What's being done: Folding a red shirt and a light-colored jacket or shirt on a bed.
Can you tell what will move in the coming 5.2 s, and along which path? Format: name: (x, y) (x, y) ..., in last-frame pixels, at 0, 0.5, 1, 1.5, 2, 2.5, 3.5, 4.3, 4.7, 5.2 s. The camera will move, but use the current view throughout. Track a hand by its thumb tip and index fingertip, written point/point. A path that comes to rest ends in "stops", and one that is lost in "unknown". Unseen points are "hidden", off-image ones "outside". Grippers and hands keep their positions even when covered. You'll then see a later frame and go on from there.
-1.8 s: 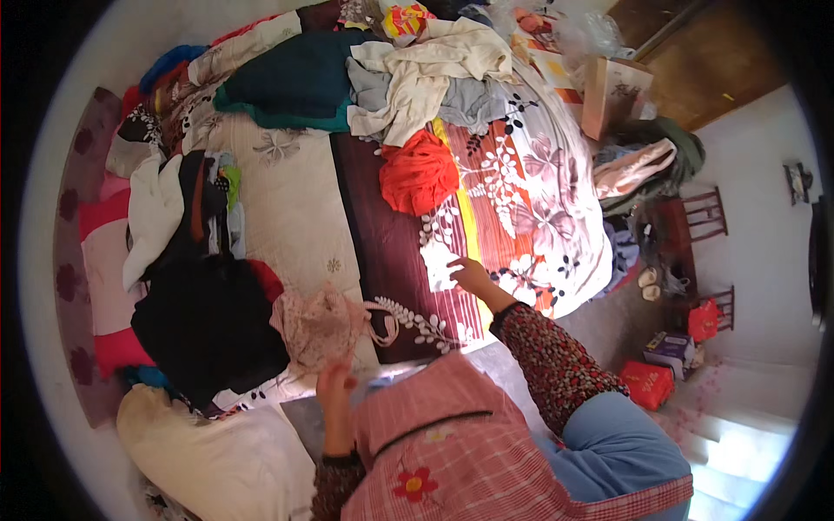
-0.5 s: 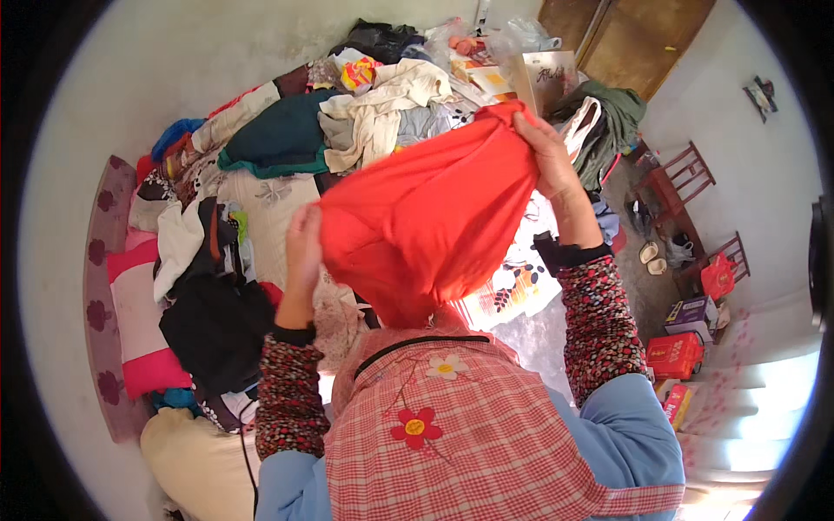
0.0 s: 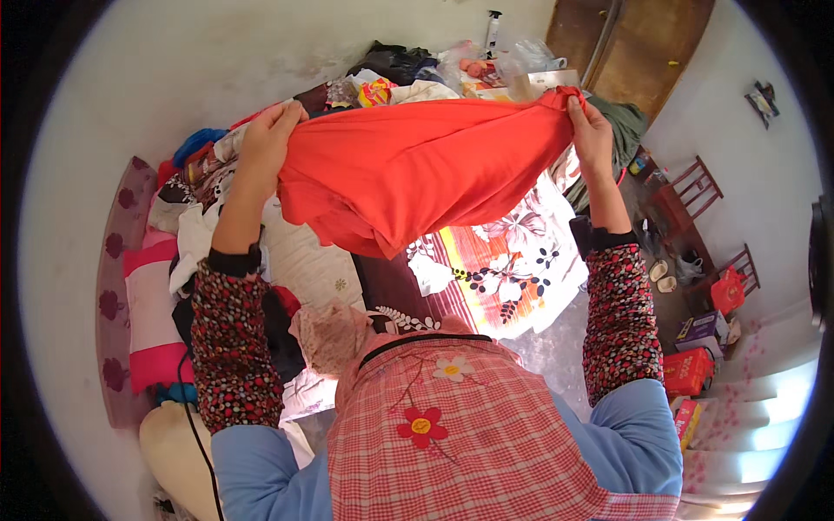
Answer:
red shirt: (417, 167) (419, 195) (367, 229) (369, 234) (397, 246) (405, 225) (483, 250) (382, 238) (427, 234) (430, 237)
left hand: (296, 106)/(303, 120) (302, 122)/(312, 114) (362, 146)/(373, 131) (336, 161)/(342, 146) (402, 190)/(390, 161) (369, 207)/(386, 197) (468, 200)/(498, 203) (282, 177)/(301, 167) (329, 212)/(319, 206) (374, 218)/(383, 203)
right hand: (573, 99)/(562, 98) (556, 93)/(540, 93) (400, 175)/(391, 178) (381, 189)/(368, 176) (374, 155)/(363, 154) (430, 143)/(423, 137) (421, 261)/(406, 270) (467, 212)/(444, 212) (490, 158)/(478, 155) (489, 155)/(479, 164)

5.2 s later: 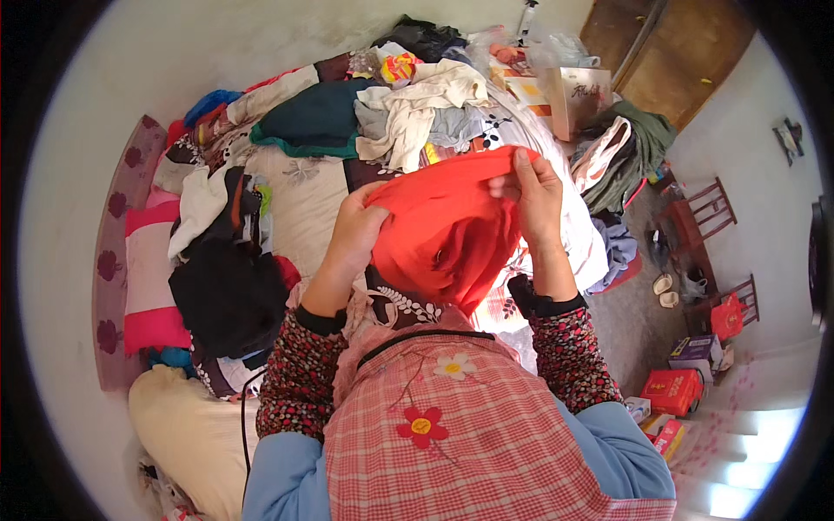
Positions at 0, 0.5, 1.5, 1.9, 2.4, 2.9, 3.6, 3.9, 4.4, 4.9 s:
red shirt: (446, 224) (413, 272) (430, 241) (401, 260) (418, 229) (412, 210) (422, 243) (435, 231) (414, 259) (433, 254)
left hand: (391, 204)/(402, 189) (428, 199)/(445, 209) (392, 213)/(404, 216) (414, 230)/(417, 208) (332, 215)/(326, 202) (297, 179)/(305, 166) (330, 213)/(334, 210) (351, 185)/(362, 183) (406, 178)/(417, 173) (439, 238)/(461, 197)
right hand: (521, 152)/(509, 159) (422, 230)/(413, 214) (512, 177)/(527, 157) (428, 230)/(418, 191) (479, 181)/(474, 159) (526, 170)/(521, 154) (531, 214)/(523, 208) (532, 177)/(529, 170) (414, 213)/(397, 206) (427, 207)/(402, 197)

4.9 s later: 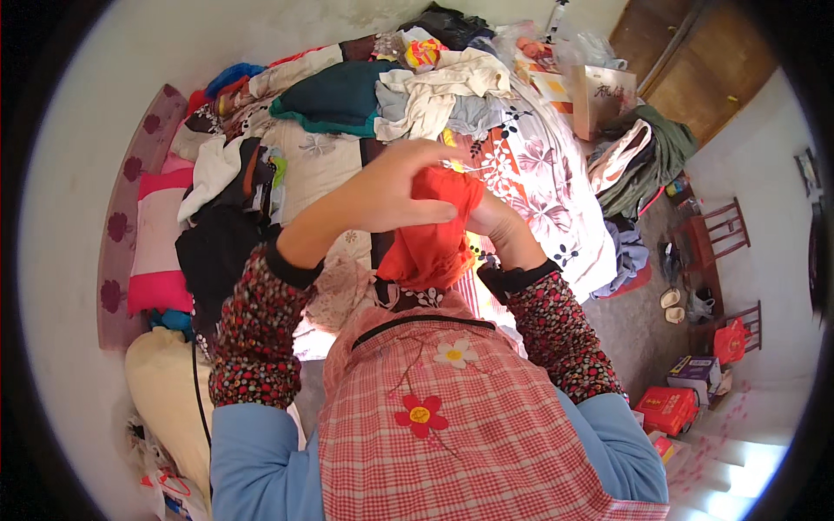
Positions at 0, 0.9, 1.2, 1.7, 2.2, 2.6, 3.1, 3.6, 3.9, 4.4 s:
red shirt: (434, 234) (456, 207) (447, 170) (360, 94) (383, 168) (419, 165) (450, 148) (434, 137) (434, 136) (388, 157)
left hand: (441, 217)/(466, 177) (380, 158)/(400, 154) (336, 67)/(367, 63) outside (156, 45)/(177, 42) (310, 135)/(315, 136) (372, 185)/(374, 162) (399, 197)/(372, 153) (406, 205)/(370, 159) (291, 143)/(294, 130)
right hand: (433, 187)/(410, 176) (510, 164)/(480, 151) (520, 154)/(492, 142) (481, 166)/(471, 170) (484, 149)/(500, 161) (463, 74)/(448, 81) (486, 17)/(466, 30) outside/(447, 7) outside/(452, 2) (515, 55)/(506, 64)

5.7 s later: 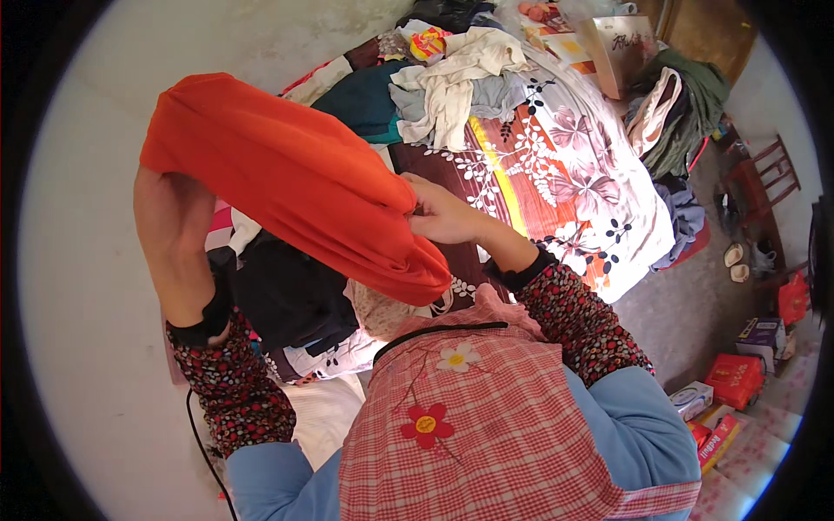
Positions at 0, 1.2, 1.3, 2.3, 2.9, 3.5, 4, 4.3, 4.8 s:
red shirt: (300, 182) (425, 153) (428, 151) (482, 264) (482, 248) (494, 235) (482, 230) (469, 226) (387, 230)
left hand: (161, 125)/(187, 102) (247, 147)/(254, 130) (251, 142)/(258, 126) (419, 346)/(421, 340) (412, 266)/(416, 264) (462, 267)/(441, 268) (456, 258)/(453, 262) (460, 232)/(466, 233) (329, 219)/(332, 218)
right hand: (403, 218)/(382, 195) (488, 72)/(490, 54) (490, 67)/(492, 52) (533, 342)/(531, 333) (542, 288)/(542, 283) (535, 266)/(549, 265) (531, 260)/(528, 265) (544, 245)/(539, 247) (437, 171)/(441, 176)

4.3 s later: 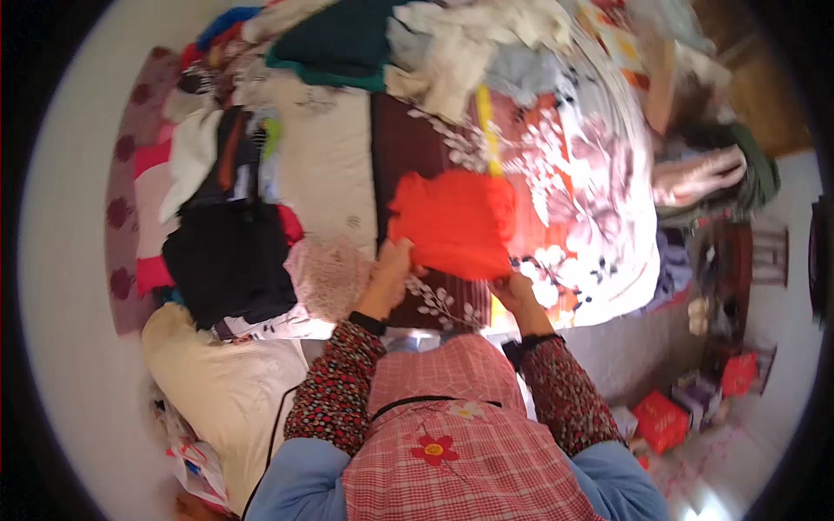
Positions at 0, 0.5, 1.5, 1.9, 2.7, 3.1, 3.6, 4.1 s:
red shirt: (451, 224) (348, 221) (209, 150) stops
left hand: (439, 236)/(446, 235) (282, 194)/(287, 191) (177, 219)/(180, 220) (270, 245)/(271, 241) (228, 246)/(221, 230) (209, 250)/(196, 244) (395, 185)/(391, 162) (456, 107)/(450, 87)
right hand: (528, 269)/(522, 268) (433, 167)/(436, 180) (339, 184)/(341, 191) (476, 301)/(474, 305) (484, 328)/(483, 324) (467, 306)/(467, 302) (476, 256)/(501, 256) (465, 253)/(501, 261)

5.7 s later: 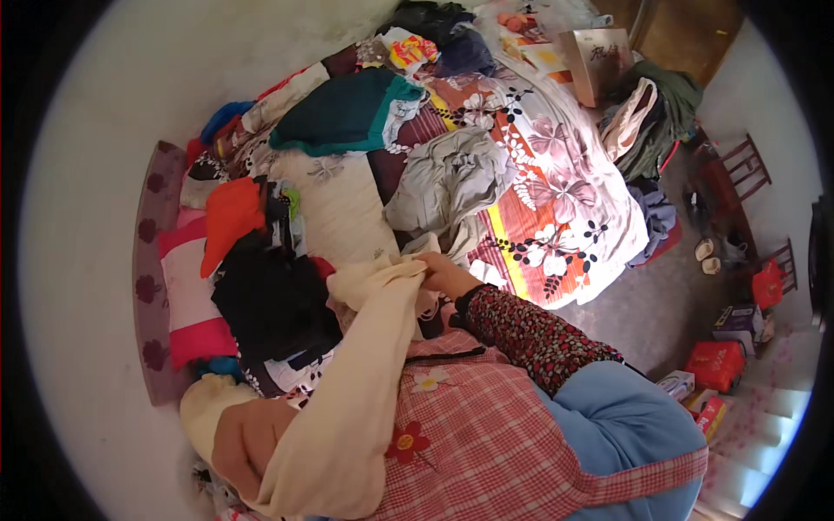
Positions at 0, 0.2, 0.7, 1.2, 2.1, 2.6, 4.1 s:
cream shirt: (358, 378) (391, 305) (469, 123) (564, 169) (436, 90) (412, 81) (444, 109)
left hand: (237, 476)/(255, 489) (275, 431)/(307, 415) (427, 170)/(388, 153) (418, 148)/(419, 146) (251, 37)/(285, 29) outside/(187, 2) (239, 3)/(251, 14)
right hand: (414, 268)/(406, 261) (421, 180)/(411, 184) (450, 46)/(424, 54) (627, 21)/(585, 30) outside outside (637, 7)/(624, 16)

